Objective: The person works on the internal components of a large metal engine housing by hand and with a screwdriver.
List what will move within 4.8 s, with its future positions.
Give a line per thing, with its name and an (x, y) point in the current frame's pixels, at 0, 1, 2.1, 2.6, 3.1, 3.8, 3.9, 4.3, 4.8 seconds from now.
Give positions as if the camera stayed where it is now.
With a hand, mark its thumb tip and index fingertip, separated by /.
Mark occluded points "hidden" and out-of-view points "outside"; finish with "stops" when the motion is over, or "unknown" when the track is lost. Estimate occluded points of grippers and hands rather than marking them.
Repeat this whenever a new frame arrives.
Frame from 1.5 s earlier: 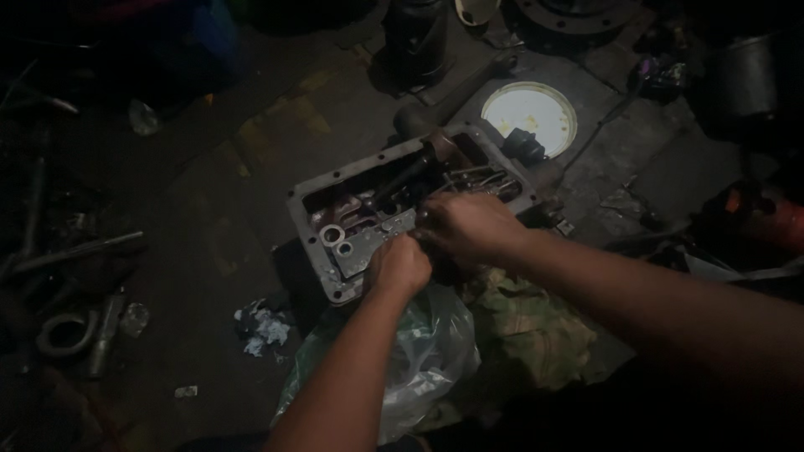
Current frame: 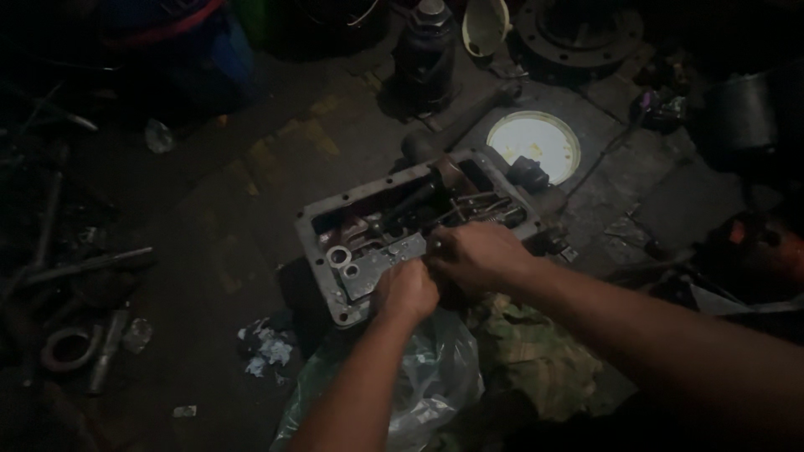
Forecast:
dark-handled screwdriver: (435, 246) (436, 226) (444, 231) (453, 237) (444, 248) (445, 246) (449, 243) (451, 232) (445, 232)
left hand: (425, 282)/(423, 274) (420, 280)/(424, 269) (425, 286)/(427, 273) (426, 283)/(428, 271) (428, 280)/(433, 270) (425, 281)/(433, 261) (425, 284)/(430, 267) (422, 286)/(430, 269) (424, 287)/(423, 273)
right hand: (430, 263)/(435, 249) (433, 241)/(444, 228) (439, 241)/(450, 229) (440, 248)/(450, 243) (439, 265)/(450, 251) (432, 263)/(445, 251) (437, 257)/(455, 251) (442, 251)/(462, 258) (436, 249)/(458, 248)

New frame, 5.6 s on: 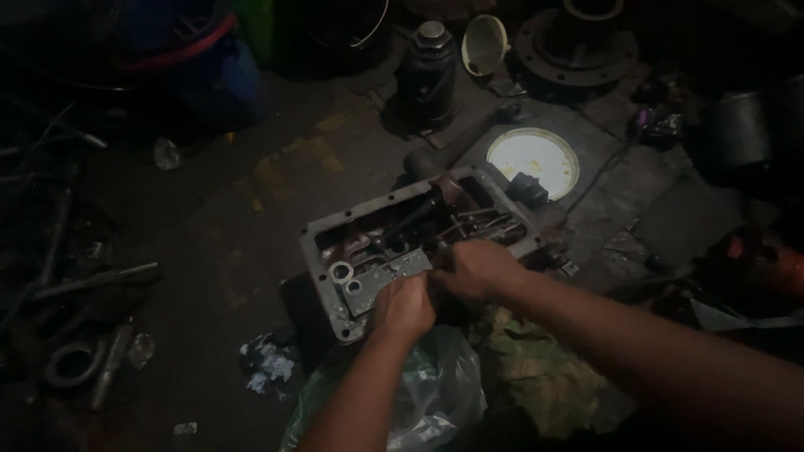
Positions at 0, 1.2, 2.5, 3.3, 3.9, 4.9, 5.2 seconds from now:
dark-handled screwdriver: (442, 259) (447, 248) (450, 234) (448, 241) (445, 245) (442, 227) (439, 237)
left hand: (419, 293)/(426, 282) (424, 301)/(426, 289) (431, 305)/(426, 296) (430, 282)/(417, 274) (429, 286)/(422, 282) (423, 276)/(416, 267) (424, 279)/(421, 263)
right hand: (434, 277)/(447, 268) (438, 262)/(453, 259) (433, 246)/(458, 251) (428, 256)/(445, 246) (431, 269)/(435, 251) (425, 242)/(454, 247) (426, 255)/(457, 256)

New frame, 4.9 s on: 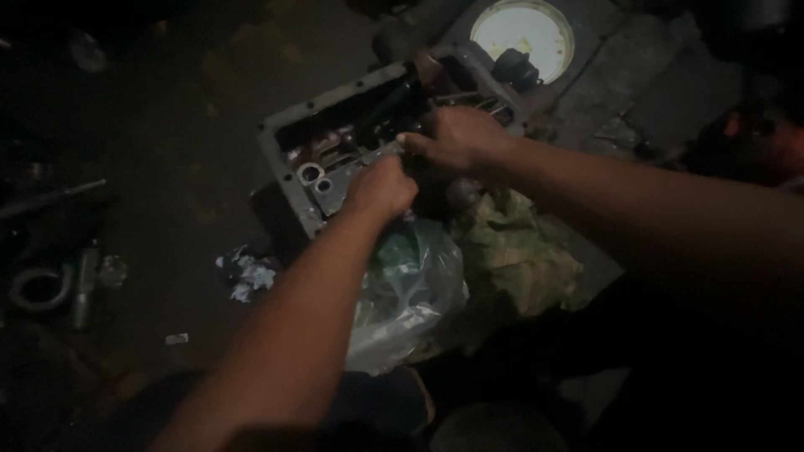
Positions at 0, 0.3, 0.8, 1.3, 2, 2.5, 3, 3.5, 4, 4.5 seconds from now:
dark-handled screwdriver: (425, 126) (422, 138) (418, 137) (419, 137) (395, 134) (386, 137) (395, 141) (413, 142) (413, 141) (407, 143)
right hand: (406, 143)/(440, 150) (407, 159)/(443, 160) (402, 157)/(440, 162) (403, 157)/(440, 158) (385, 154)/(411, 143) (380, 155)/(403, 148) (389, 159)/(410, 150) (401, 158)/(418, 149) (400, 163)/(415, 154) (399, 170)/(420, 159)

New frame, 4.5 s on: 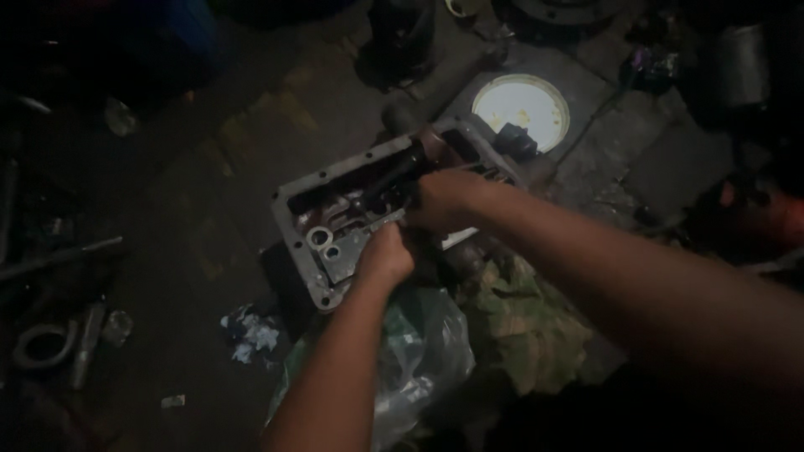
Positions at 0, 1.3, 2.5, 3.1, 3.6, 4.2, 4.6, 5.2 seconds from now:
left hand: (408, 238)/(398, 221) (405, 231)/(410, 218) (420, 239)/(408, 232) (412, 239)/(406, 226) (403, 241)/(403, 236) (406, 242)/(405, 232) (410, 242)/(409, 231) (414, 243)/(412, 234)
right hand: (407, 224)/(427, 212) (411, 221)/(450, 216) (409, 211)/(425, 204) (409, 221)/(424, 217) (413, 216)/(421, 207) (408, 217)/(434, 205) (412, 217)/(437, 214) (406, 201)/(422, 199)

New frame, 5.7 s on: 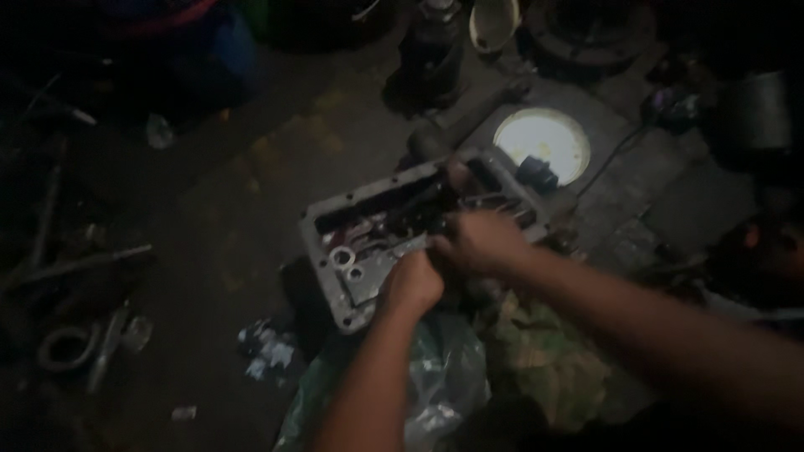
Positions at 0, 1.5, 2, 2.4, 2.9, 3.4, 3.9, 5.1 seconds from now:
dark-handled screwdriver: (445, 227) (485, 219) (494, 223) (516, 208) (500, 220) (498, 223) (504, 216) (510, 233)
left hand: (428, 269)/(426, 259) (464, 296)/(457, 261) stops
right hand: (436, 246)/(452, 233) (484, 231)/(484, 218) (493, 241)/(496, 233) (507, 219)/(511, 229) (503, 243)/(509, 241) (497, 245)/(505, 240) (500, 229)/(522, 229) (526, 268)/(532, 257)

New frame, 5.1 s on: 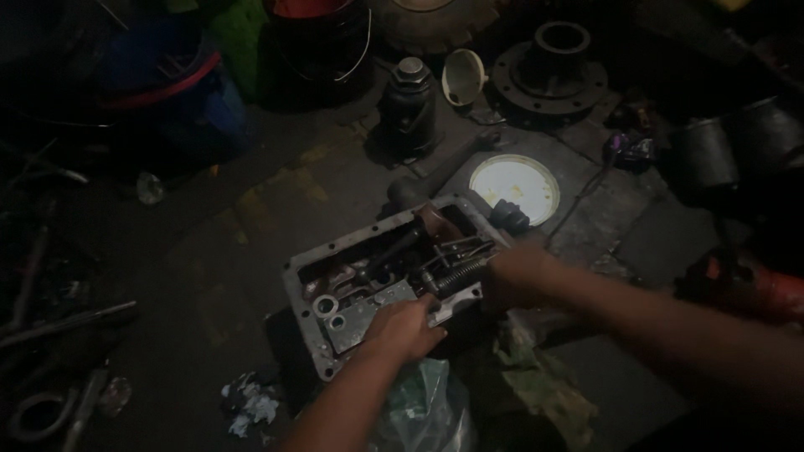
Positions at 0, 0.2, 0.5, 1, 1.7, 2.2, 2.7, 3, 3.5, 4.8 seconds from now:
dark-handled screwdriver: (484, 266) (484, 241) (472, 266) (494, 214) (491, 181) (480, 220) (477, 202) (478, 210) (463, 225) (445, 234)
left hand: (444, 332)/(435, 301) (443, 333)/(434, 303) (443, 332)/(435, 303) (409, 302)/(408, 290) (428, 278)/(426, 259) (433, 283)/(436, 253) (450, 277)/(432, 252) (455, 289)/(433, 252) (448, 290)/(428, 251) (424, 260)/(426, 247)
right hand: (500, 300)/(506, 288) (481, 270)/(492, 261) (483, 284)/(488, 279) (473, 222)/(483, 232) (468, 185)/(481, 198) (459, 230)/(475, 230) (459, 211)/(472, 228) (458, 216)/(476, 223) (447, 238)/(465, 245) (441, 244)/(446, 235)

